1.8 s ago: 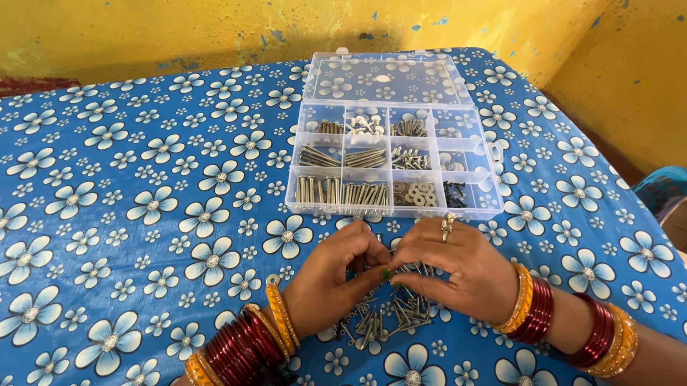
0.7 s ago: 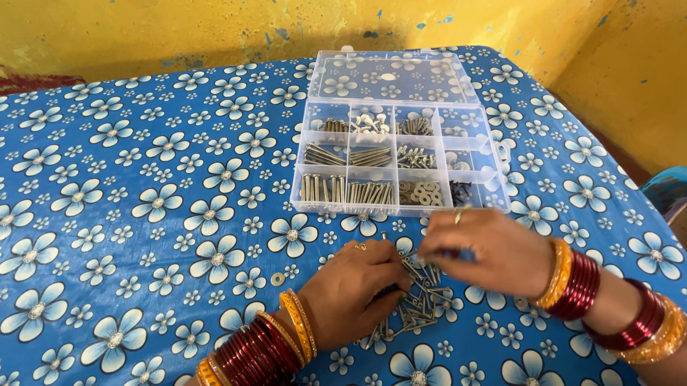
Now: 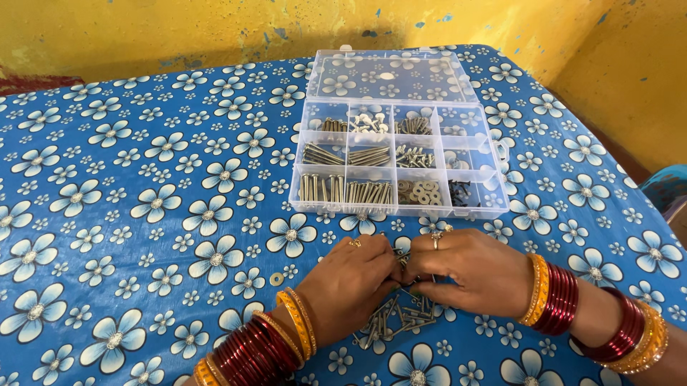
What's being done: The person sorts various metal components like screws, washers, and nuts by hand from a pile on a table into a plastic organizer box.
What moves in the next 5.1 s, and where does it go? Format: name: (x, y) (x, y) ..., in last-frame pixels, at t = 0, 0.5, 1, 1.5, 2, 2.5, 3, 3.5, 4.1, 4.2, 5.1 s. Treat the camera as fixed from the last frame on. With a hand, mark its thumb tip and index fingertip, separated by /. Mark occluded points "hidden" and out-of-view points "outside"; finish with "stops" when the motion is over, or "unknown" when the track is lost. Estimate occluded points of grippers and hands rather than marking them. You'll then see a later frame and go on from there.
pile of loose screws and nuts: (397, 311) (397, 311) (397, 311) (356, 302) (361, 300) (344, 287) (350, 282) (378, 286) (424, 277) (437, 276) (437, 276)
small black screw: (407, 283) (426, 235) (469, 181) hidden hidden hidden hidden hidden hidden hidden hidden
left hand: (394, 288)/(394, 279) (392, 280)/(396, 261) (370, 253)/(383, 242) (340, 216)/(361, 214) (356, 235)/(388, 222) (317, 205)/(371, 218) (319, 201)/(373, 212) (349, 219)/(376, 213) (382, 278)/(392, 250) (389, 281)/(394, 259) (382, 259)/(387, 249)
right hand: (420, 293)/(414, 282) (434, 247)/(436, 238) (477, 186)/(475, 179) (404, 315)/(382, 273) (412, 267)/(405, 249) outside/(345, 336) (362, 378)/(333, 281) (428, 284)/(406, 271) (440, 269)/(414, 265) (431, 267)/(408, 258) (440, 256)/(430, 246)

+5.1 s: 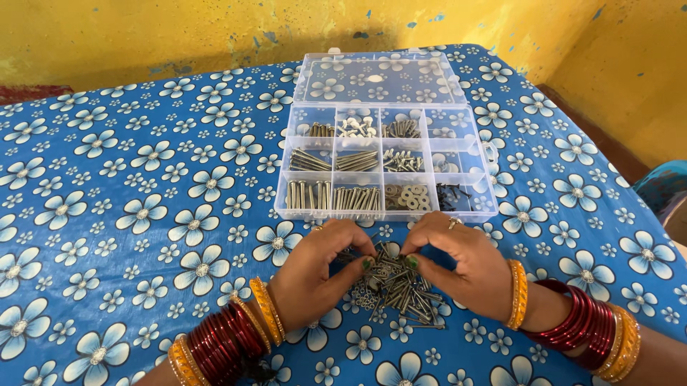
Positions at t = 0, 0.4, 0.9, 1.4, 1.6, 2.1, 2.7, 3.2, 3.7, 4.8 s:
small black screw: (404, 258) (406, 257) (440, 216) hidden hidden hidden hidden hidden hidden hidden
small black screw: hidden hidden hidden hidden hidden hidden hidden (382, 275) (452, 202) hidden
left hand: (361, 267)/(366, 257) (365, 258)/(369, 257) (366, 262)/(370, 262) (365, 258)/(369, 258) (363, 257)/(367, 255) (367, 263)/(371, 260) (369, 267)/(373, 265) (367, 266)/(371, 261) (369, 263)/(373, 261) (375, 294)/(388, 268)
right hand: (421, 262)/(409, 252) (419, 263)/(413, 253) (456, 223)/(442, 214) (452, 216)/(438, 202) (414, 277)/(391, 256) (409, 298)/(377, 276) (406, 316)/(381, 284) (410, 315)/(383, 281) (463, 208)/(456, 197) (406, 301)/(394, 286)

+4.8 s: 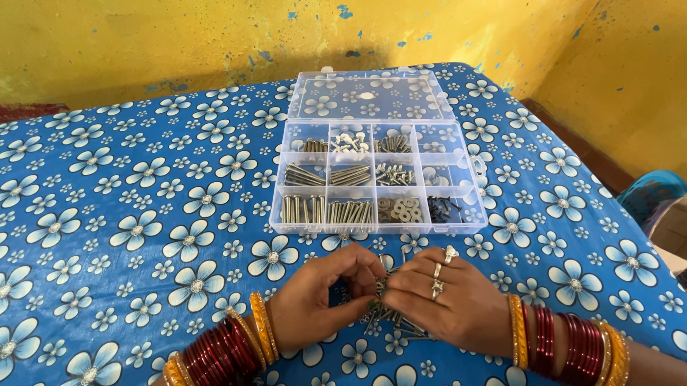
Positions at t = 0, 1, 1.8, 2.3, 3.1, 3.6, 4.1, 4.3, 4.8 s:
small black screw: hidden hidden hidden hidden hidden hidden hidden (390, 291) (442, 208)
left hand: (370, 306)/(382, 280) (356, 288)/(364, 279) (367, 315)/(372, 301) (360, 289)/(363, 281) (365, 307)/(362, 299) (353, 275)/(354, 267) (352, 274)/(369, 255) (352, 279)/(371, 266) (357, 280)/(370, 269)
right hand: (401, 313)/(388, 297) (409, 273)/(408, 263) (427, 293)/(422, 289) (411, 310)/(387, 295) (402, 309)/(385, 294) (399, 301)/(379, 280) (404, 306)/(387, 295) (402, 298)/(396, 288) (456, 215)/(448, 201)

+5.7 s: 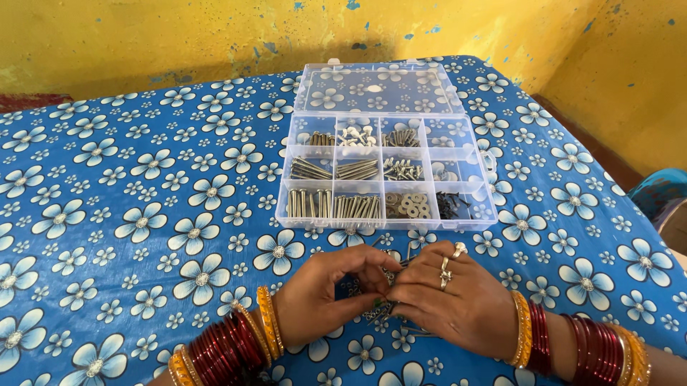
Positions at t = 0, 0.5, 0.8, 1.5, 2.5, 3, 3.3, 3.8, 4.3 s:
pile of loose screws and nuts: (386, 303) (398, 291) (405, 292) (409, 287) (393, 292) stops
small black screw: (391, 301) (439, 227) (458, 197) hidden hidden hidden hidden hidden hidden
left hand: (377, 302)/(397, 266) (383, 310)/(398, 263) (402, 338)/(422, 276) (400, 350)/(411, 297) (385, 315)/(389, 294) (389, 314)/(388, 292) (385, 307)/(383, 294) (377, 305)/(383, 296) (376, 296)/(384, 291)
right hand: (398, 317)/(395, 297) (445, 229)/(451, 225) (467, 206)/(467, 191) (455, 220)/(451, 215) (436, 288)/(432, 280) (410, 302)/(405, 292) (403, 300)/(398, 292) (410, 295)/(401, 283) (403, 299)/(402, 286)

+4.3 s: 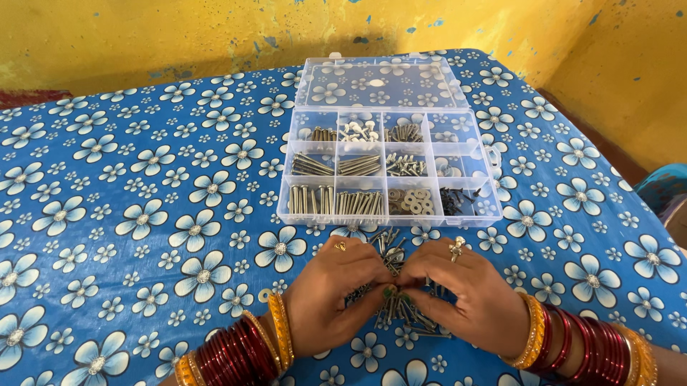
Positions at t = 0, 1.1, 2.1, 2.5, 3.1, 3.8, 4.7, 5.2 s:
pile of loose screws and nuts: (401, 292) (401, 292) (401, 292) (401, 292) (401, 292) (401, 292) (388, 287) (389, 289)
small black screw: (395, 286) (471, 196) hidden hidden hidden hidden hidden hidden
left hand: (382, 293)/(390, 287) (392, 303)/(397, 257) (393, 313)/(402, 269) (392, 313)/(399, 270) (393, 314)/(402, 271) (357, 264)/(373, 242) (361, 271)/(376, 239) (363, 273)/(377, 244)
right hand: (409, 296)/(407, 283) (496, 196)/(482, 198) (486, 202)/(469, 201) (485, 204)/(470, 200) (501, 207)/(451, 196) (464, 236)/(442, 228) (415, 298)/(390, 241) (430, 270)/(404, 252)

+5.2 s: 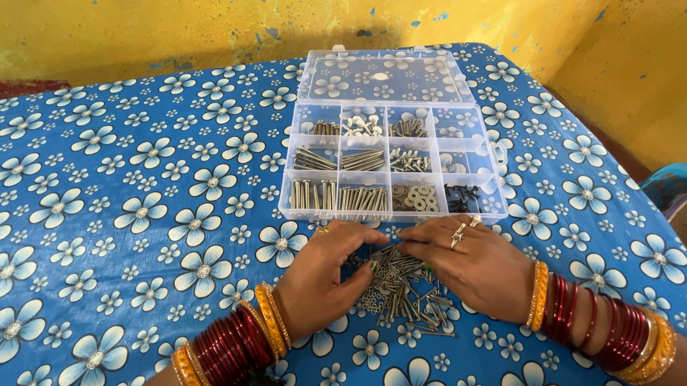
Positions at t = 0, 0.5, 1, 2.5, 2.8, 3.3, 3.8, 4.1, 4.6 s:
thin silver screw: hidden hidden hidden hidden (400, 279) (400, 277) (438, 161) (423, 105) hidden
left hand: (368, 270)/(382, 240) (369, 267)/(384, 238) (378, 268)/(385, 243) (378, 277)/(383, 268) (383, 285)/(388, 275) (384, 293)/(392, 280) (394, 313)/(412, 258) (376, 274)/(390, 236) (347, 249)/(368, 225)
right hand: (435, 267)/(409, 248) (426, 281)/(414, 255) (428, 290)/(410, 263) (413, 295)/(402, 277) (413, 292)/(408, 280) (418, 286)/(405, 273) (450, 167)/(444, 158) (426, 105)/(422, 98) (424, 233)/(413, 224)

